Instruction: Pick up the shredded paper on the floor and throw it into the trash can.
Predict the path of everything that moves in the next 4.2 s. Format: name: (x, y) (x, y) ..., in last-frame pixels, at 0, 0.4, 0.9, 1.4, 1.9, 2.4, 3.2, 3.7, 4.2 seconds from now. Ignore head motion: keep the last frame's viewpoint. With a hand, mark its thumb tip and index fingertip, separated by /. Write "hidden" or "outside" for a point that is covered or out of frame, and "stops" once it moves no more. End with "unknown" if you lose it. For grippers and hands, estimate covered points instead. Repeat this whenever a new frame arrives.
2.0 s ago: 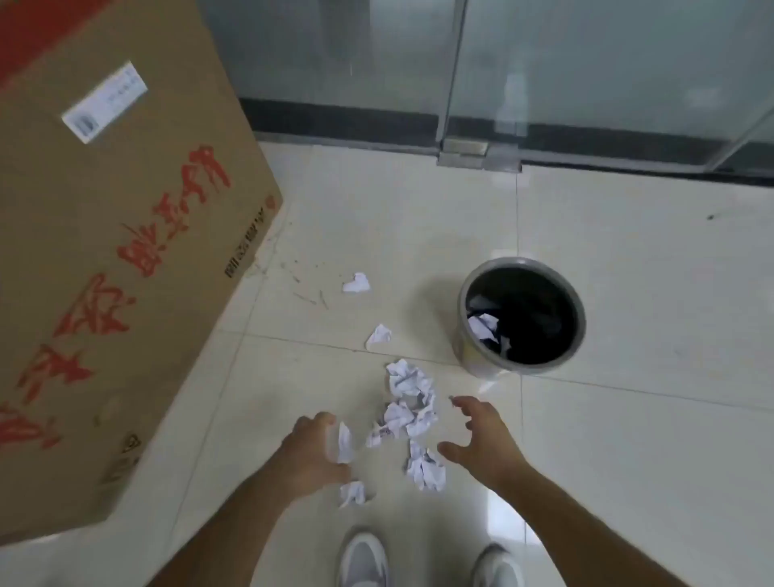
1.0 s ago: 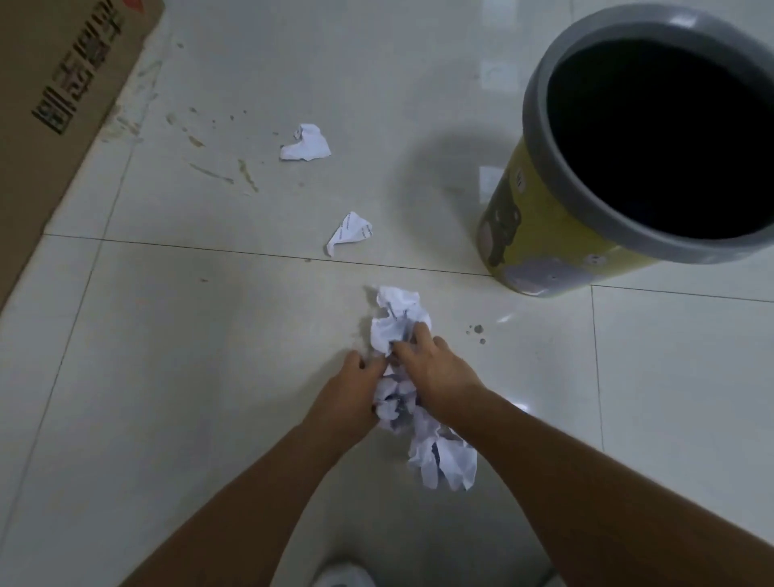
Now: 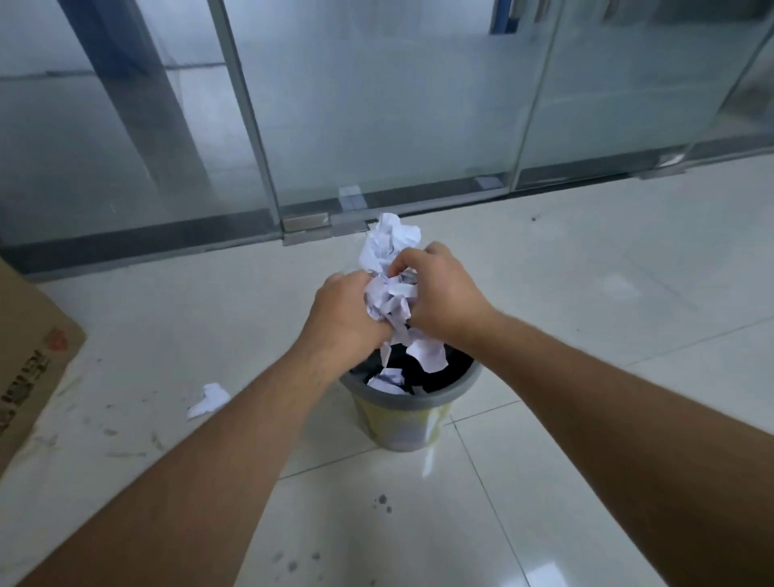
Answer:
bunch of crumpled white paper: (392, 288) (423, 302) (402, 372) stops
crumpled white paper piece: outside outside outside outside hidden hidden (295, 331) (419, 277) hidden
heart-shaped white paper scrap: (209, 401) (209, 401) (209, 401) (209, 401) (209, 401) (227, 369) (270, 291) (370, 261) hidden
triangular white paper scrap: (257, 453) (257, 453) (257, 453) (257, 453) hidden hidden (282, 351) (386, 318) hidden
left hand: (381, 328)/(379, 315) (416, 341)/(396, 299) (352, 341)/(364, 332) unknown
right hand: (394, 304)/(390, 273) (432, 323)/(423, 271) (366, 321)/(377, 279) unknown

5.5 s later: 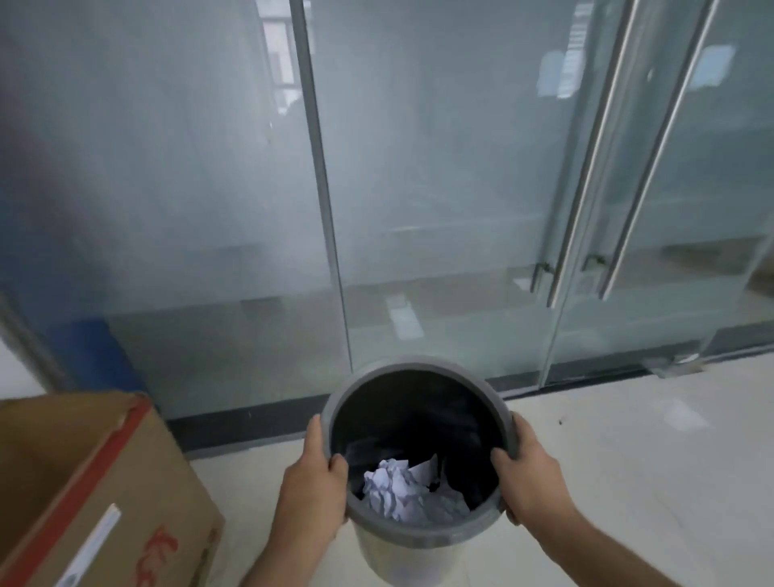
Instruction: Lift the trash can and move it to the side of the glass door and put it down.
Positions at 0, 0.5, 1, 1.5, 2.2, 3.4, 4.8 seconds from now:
yellow trash can with gray rim: (418, 466) (408, 242) outside outside outside outside (715, 450)
bunch of crumpled white paper: (405, 493) (378, 307) outside outside outside outside (695, 472)
left hand: (341, 452)/(331, 407) (251, 183)/(245, 134) (749, 132)/(701, 66) outside outside outside (683, 437)/(675, 425)
right hand: (500, 457)/(497, 417) (571, 220)/(549, 185) outside unknown

